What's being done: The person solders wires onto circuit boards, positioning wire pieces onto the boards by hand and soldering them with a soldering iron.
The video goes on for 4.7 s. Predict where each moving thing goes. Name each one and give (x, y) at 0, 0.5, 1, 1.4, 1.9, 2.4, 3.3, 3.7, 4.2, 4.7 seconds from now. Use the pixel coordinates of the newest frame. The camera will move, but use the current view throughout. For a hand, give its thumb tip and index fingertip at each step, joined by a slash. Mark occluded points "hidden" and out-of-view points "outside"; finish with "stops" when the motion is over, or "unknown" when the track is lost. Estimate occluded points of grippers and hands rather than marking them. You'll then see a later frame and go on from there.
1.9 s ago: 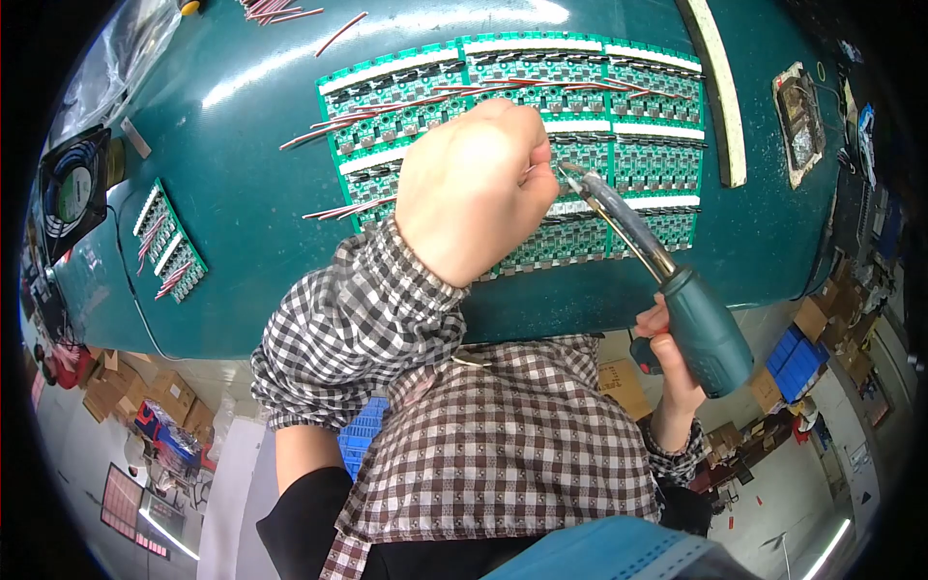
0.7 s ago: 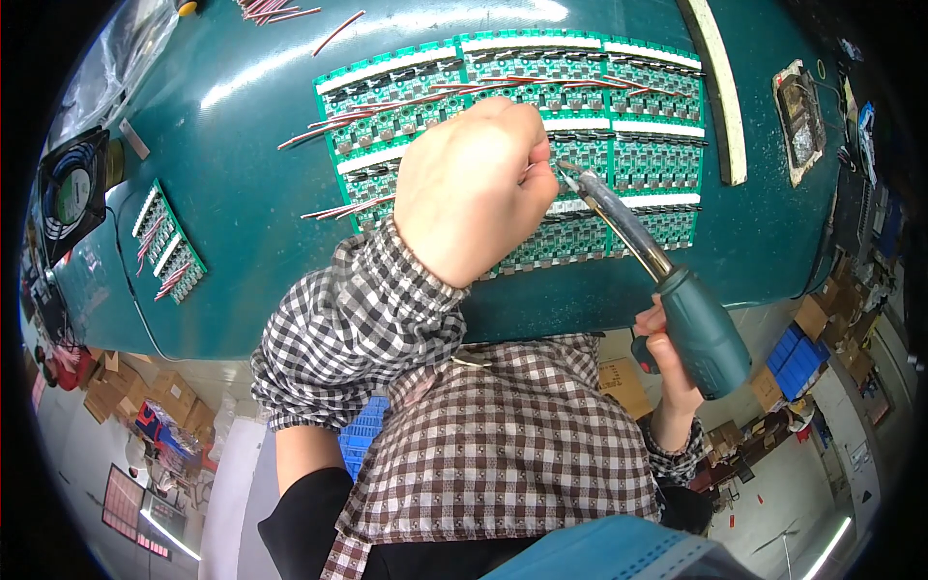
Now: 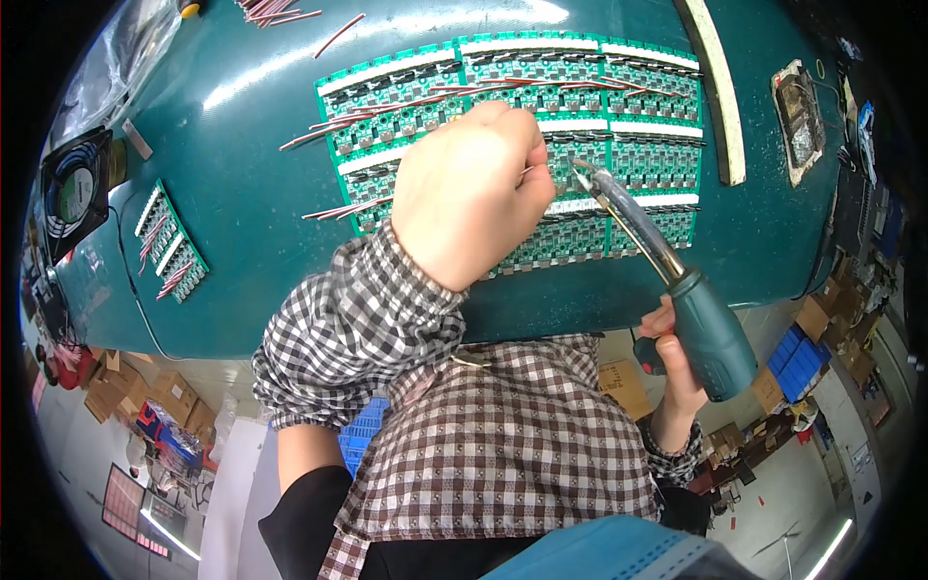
green soldering gun: (693, 297) (691, 297) (684, 297) (684, 297) (682, 297) (680, 296) (833, 355) (814, 288) (770, 304) (730, 307)
short red and white wire piece: (529, 170) (532, 172) hidden hidden hidden hidden (504, 178) (500, 171) (613, 218) (632, 160)
right hand: (644, 339)/(670, 301) (646, 341)/(668, 303) (638, 339)/(658, 309) (636, 340)/(657, 309) (633, 339)/(658, 307) (630, 340)/(653, 310) (804, 356)/(803, 317) (798, 295)/(796, 276) (767, 335)/(737, 299) (720, 352)/(686, 302)

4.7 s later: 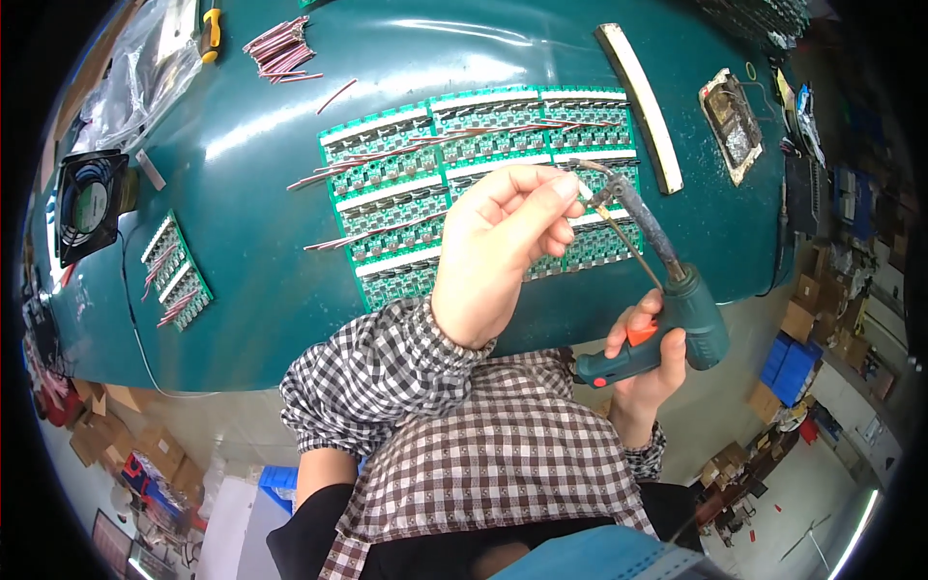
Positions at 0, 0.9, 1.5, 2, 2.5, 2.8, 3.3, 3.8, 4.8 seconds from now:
green soldering gun: (686, 294) (784, 251) (743, 237) (744, 247) (783, 232) (787, 301) (775, 314) (797, 281) (698, 296)
short red and white wire piece: (570, 177) (518, 197) (515, 194) (512, 191) (510, 191) (509, 192) (510, 193) (509, 192) (569, 213)
left hand: (558, 183)/(567, 179) (513, 208)/(510, 188) (509, 203)/(504, 184) (508, 204)/(503, 182) (503, 203)/(499, 181) (503, 207)/(499, 182) (507, 203)/(501, 178) (502, 203)/(496, 180) (561, 226)/(562, 215)
right hand: (684, 334)/(646, 300) (782, 251)/(764, 244) (736, 252)/(758, 240) (735, 264)/(755, 246) (766, 241)/(769, 233) (773, 305)/(763, 293) (778, 330)/(756, 313) (779, 285)/(773, 271) (709, 328)/(665, 307)

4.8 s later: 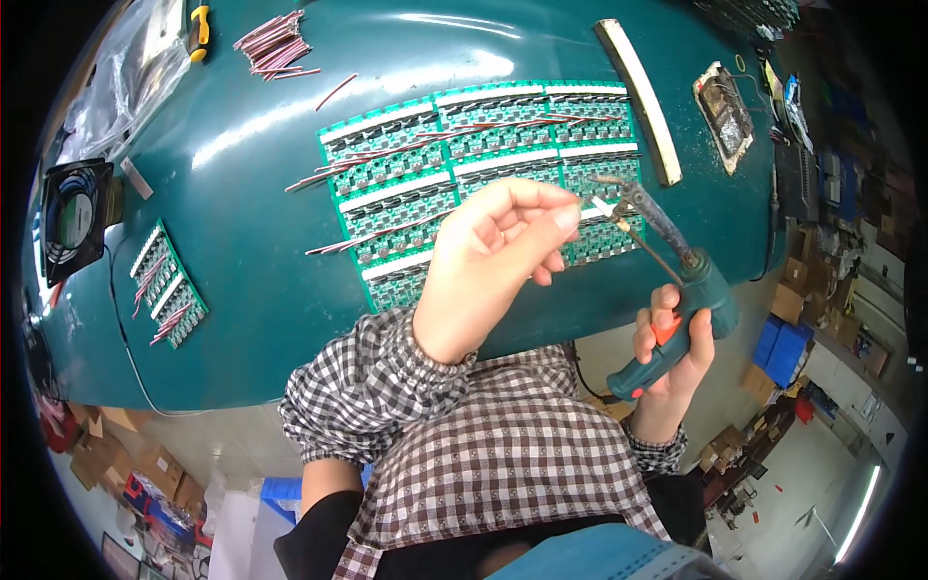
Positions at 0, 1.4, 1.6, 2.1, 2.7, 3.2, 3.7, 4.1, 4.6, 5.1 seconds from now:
green soldering gun: (700, 281) (682, 307) (668, 308) (644, 320) (636, 316) (635, 314) (643, 321) (686, 290) (685, 279) (806, 301)
short red and white wire piece: (579, 204) (508, 197) hidden hidden hidden hidden (501, 203) (501, 214) (521, 212) (507, 209)
left hand: (573, 218)/(570, 207) (484, 208)/(485, 199) (495, 203)/(492, 200) (494, 207)/(495, 203) (499, 207)/(496, 200) (499, 208)/(497, 203) (497, 208)/(494, 202) (497, 221)/(496, 212) (520, 220)/(518, 211) (510, 215)/(505, 211)
right hand: (712, 312)/(668, 294) (648, 338)/(658, 305) (626, 341)/(641, 309) (598, 348)/(627, 310) (592, 347)/(622, 308) (596, 339)/(621, 309) (598, 345)/(625, 317) (675, 321)/(655, 299) (697, 292)/(659, 295) (785, 313)/(774, 284)

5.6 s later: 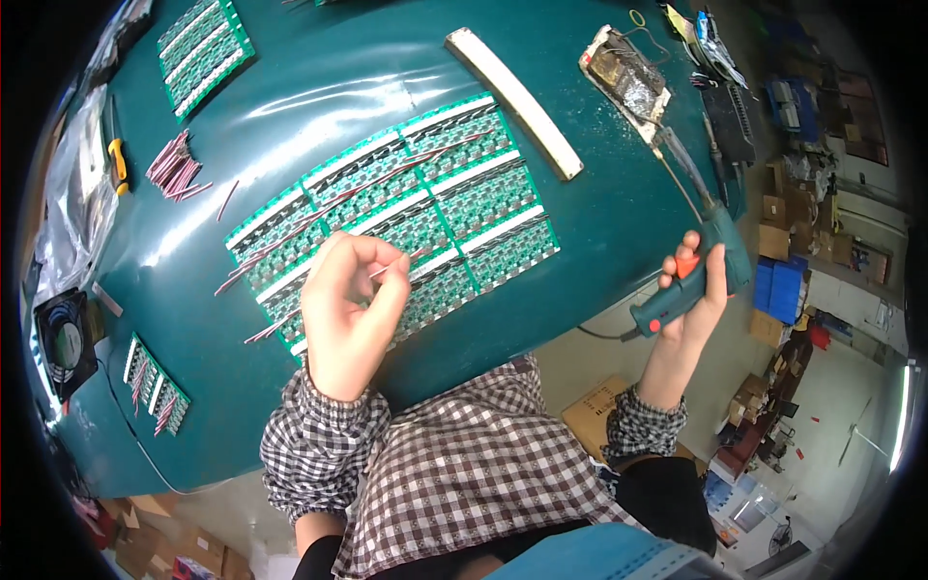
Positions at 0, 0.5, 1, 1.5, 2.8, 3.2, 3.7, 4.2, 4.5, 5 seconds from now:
green soldering gun: (721, 232) (665, 248) (721, 218) (708, 174) (683, 236) (542, 210) (545, 210) (620, 255) (621, 258) (687, 236)
short red and white wire piece: (394, 264) (396, 262) (374, 271) (386, 270) (405, 280) (437, 309) (441, 311) (407, 293) (409, 285) (395, 289)
left hand: (398, 270)/(392, 266) (404, 265)/(395, 262) (383, 272)/(374, 273) (387, 273)/(378, 273) (413, 285)/(403, 280) (445, 312)/(430, 306) (455, 308)/(444, 301) (423, 289)/(414, 285) (424, 282)/(415, 279) (405, 286)/(397, 285)
right hand: (720, 246)/(691, 237) (686, 262)/(642, 270) (704, 229)/(691, 220) (688, 185)/(689, 183) (671, 271)/(645, 234) (483, 296)/(507, 225) (478, 290)/(505, 226) (644, 267)/(594, 277) (643, 266)/(599, 281) (699, 256)/(662, 247)

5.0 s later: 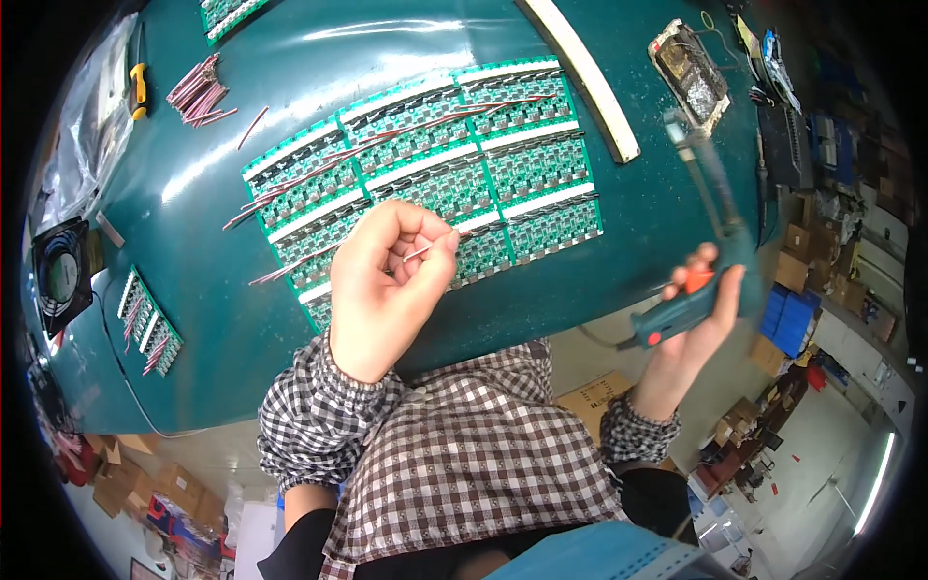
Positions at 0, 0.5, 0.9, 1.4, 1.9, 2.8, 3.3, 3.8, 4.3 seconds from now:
green soldering gun: (735, 249) (775, 238) (684, 266) (644, 253) (635, 250) (650, 253) (646, 256) (634, 260) (630, 255)
short red and white wire piece: (436, 245) (398, 235) (389, 229) (398, 220) (411, 216) (422, 207) hidden hidden hidden
left hand: (448, 244)/(440, 242) (416, 236)/(406, 233) (392, 239)/(384, 231) (399, 228)/(389, 221) (413, 221)/(405, 217) (422, 205)/(419, 201) (425, 201)/(425, 200) stops
right hand: (743, 272)/(709, 254) (755, 249)/(752, 226) (693, 298)/(651, 269) (660, 271)/(613, 271) (651, 266)/(607, 268) (653, 287)/(619, 266) (637, 293)/(614, 271) (623, 298)/(608, 275) (622, 293)/(605, 268)

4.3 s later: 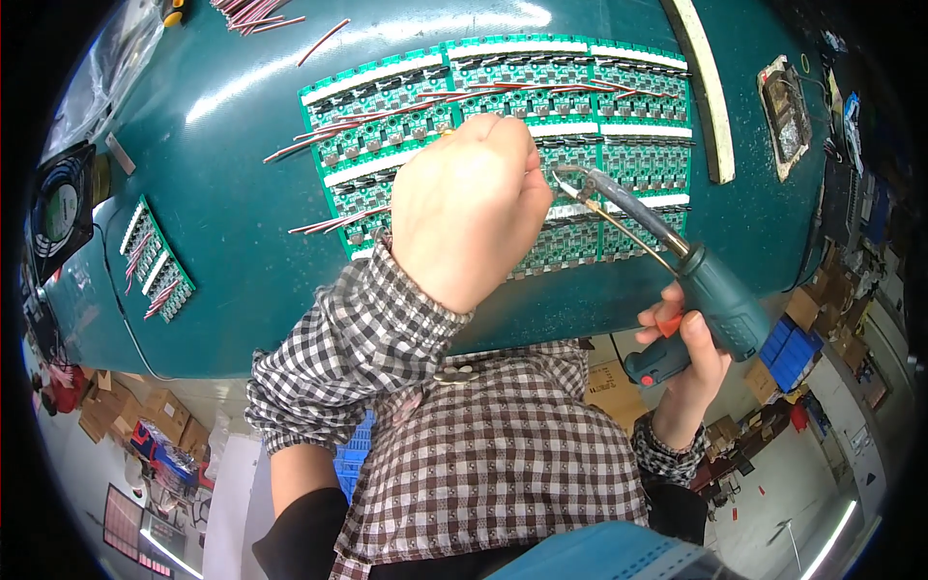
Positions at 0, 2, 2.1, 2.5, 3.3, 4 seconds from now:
green soldering gun: (703, 275) (715, 275) (715, 275) (716, 277) (832, 280) (762, 288)
right hand: (692, 314)/(672, 279) (701, 311)/(680, 286) (702, 311)/(681, 287) (709, 314)/(685, 288) (822, 292)/(821, 282) (770, 306)/(731, 306)

